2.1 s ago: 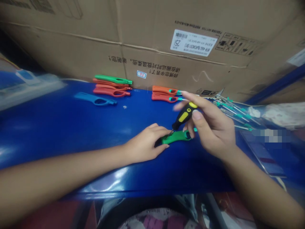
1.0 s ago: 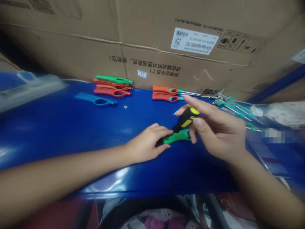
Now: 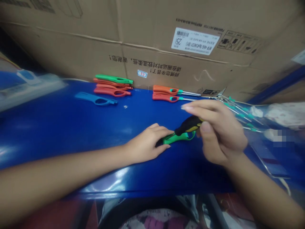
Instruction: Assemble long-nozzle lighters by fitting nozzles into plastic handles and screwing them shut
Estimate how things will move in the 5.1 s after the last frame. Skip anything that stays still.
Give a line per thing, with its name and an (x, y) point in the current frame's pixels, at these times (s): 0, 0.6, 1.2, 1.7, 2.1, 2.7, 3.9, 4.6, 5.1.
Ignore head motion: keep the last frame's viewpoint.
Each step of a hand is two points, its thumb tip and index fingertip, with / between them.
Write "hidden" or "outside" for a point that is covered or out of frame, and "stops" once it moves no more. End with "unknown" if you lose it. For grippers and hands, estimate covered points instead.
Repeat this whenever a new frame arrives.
black and yellow screwdriver: (187, 125) (190, 124) (186, 121) (190, 122) (188, 121) (189, 119) (208, 109) (213, 112) (212, 112)
green long-nozzle lighter: (178, 137) (179, 137) (179, 136) (179, 136) (180, 137) (180, 137) (163, 116) (169, 96) (169, 95)
left hand: (170, 146)/(176, 138) (170, 147)/(176, 138) (171, 147)/(176, 139) (171, 147)/(176, 139) (171, 147)/(176, 139) (171, 147)/(176, 140) (147, 113)/(150, 112) (157, 95)/(158, 93) (159, 96)/(157, 92)
right hand: (194, 125)/(182, 111) (186, 124)/(183, 110) (188, 123)/(183, 104) (187, 125)/(188, 115) (186, 126)/(186, 112) (182, 126)/(184, 108) (207, 115)/(202, 105) (213, 122)/(209, 114) (210, 119)/(209, 113)

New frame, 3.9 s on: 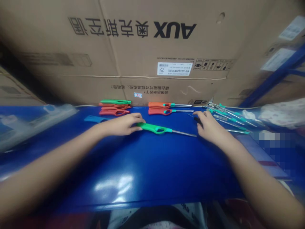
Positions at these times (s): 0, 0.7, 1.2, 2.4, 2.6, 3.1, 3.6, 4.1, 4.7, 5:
black and yellow screwdriver: (197, 118) (203, 120) (203, 120) hidden hidden hidden hidden hidden hidden (206, 125)
green long-nozzle lighter: (157, 129) (163, 110) (163, 109) (164, 109) (163, 109) (165, 112) (163, 110) stops
left hand: (143, 128)/(146, 126) (151, 111)/(153, 109) (153, 112)/(152, 108) (155, 112)/(151, 109) (155, 113)/(151, 109) (156, 114)/(152, 110) (156, 114)/(152, 110) (153, 114)/(148, 107) stops
right hand: (197, 124)/(192, 115) (206, 130)/(202, 122) (203, 127)/(201, 121) (186, 128)/(184, 122) (186, 128)/(183, 122) (185, 129)/(183, 122) (185, 129)/(182, 122) (184, 128)/(181, 120) (178, 117)/(179, 110) (179, 116)/(178, 110)

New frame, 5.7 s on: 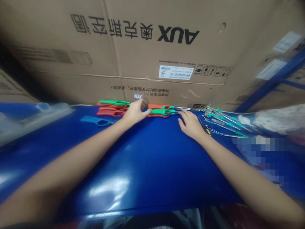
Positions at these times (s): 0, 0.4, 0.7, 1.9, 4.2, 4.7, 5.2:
green plastic handle half: (115, 102) (121, 103) (120, 95) (156, 141) (152, 134) stops
green plastic handle half: hidden hidden hidden (156, 144) (160, 149) (156, 146) (154, 146)
metal nozzle with teal collar and wires: hidden hidden hidden hidden hidden (218, 115) (171, 138)
left hand: (149, 110)/(146, 105) (125, 106)/(121, 102) (122, 101)/(118, 98) (150, 147)/(154, 137) (151, 155)/(155, 147) (148, 152)/(151, 145) (143, 151)/(147, 146)
right hand: (179, 119)/(178, 113) (179, 120)/(177, 112) (180, 120)/(178, 112) (170, 145)/(171, 143) unknown

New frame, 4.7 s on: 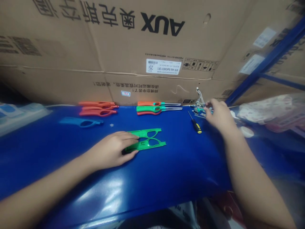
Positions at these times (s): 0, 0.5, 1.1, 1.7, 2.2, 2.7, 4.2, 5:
green plastic handle half: (146, 144) (144, 145) (144, 146) (143, 146) (143, 146) (142, 147) (142, 149) (142, 150)
metal nozzle with teal collar and wires: (206, 109) (161, 136) (161, 139) (163, 145) (164, 146) (164, 146) (166, 149) (165, 150)
left hand: (137, 151)/(140, 144) (132, 151)/(137, 145) (138, 146)/(142, 138) (139, 152)/(144, 143) (140, 152)/(144, 144) (141, 153)/(146, 144) (141, 154)/(146, 146) (141, 155)/(146, 148)
right hand: (205, 110)/(204, 107) (164, 139)/(162, 137) (165, 141)/(162, 141) (165, 146)/(161, 147) (163, 146)/(163, 148) (160, 146)/(163, 148) (152, 154)/(153, 151) (157, 154)/(155, 153)

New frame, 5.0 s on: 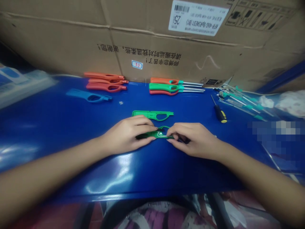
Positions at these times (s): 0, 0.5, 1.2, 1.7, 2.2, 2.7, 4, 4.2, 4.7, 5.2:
left hand: (154, 139)/(159, 132) (155, 139)/(160, 133) (156, 141)/(162, 131) (156, 142)/(161, 131) (156, 141)/(161, 131) (155, 141)/(160, 132) (158, 141)/(161, 133) (157, 141)/(161, 132) (156, 141)/(161, 133) (152, 140)/(162, 137)
right hand: (172, 140)/(169, 139) (168, 135)/(164, 131) (167, 131)/(166, 133) (167, 132)/(166, 133) (166, 132)/(166, 134) (167, 131)/(167, 134) (167, 132)/(167, 133) (167, 131)/(167, 134) (170, 131)/(171, 135) (175, 139)/(174, 141)

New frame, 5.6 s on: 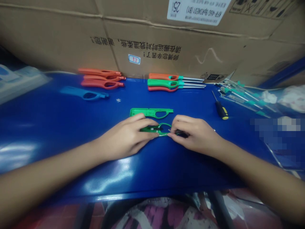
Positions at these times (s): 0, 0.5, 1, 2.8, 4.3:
metal nozzle with teal collar and wires: (182, 134) (182, 133) (184, 134) (192, 132) (192, 132)
right hand: (171, 134)/(173, 136) (171, 132)/(172, 132) (174, 137)/(170, 135) (227, 98)/(224, 90) (234, 93)/(232, 90)

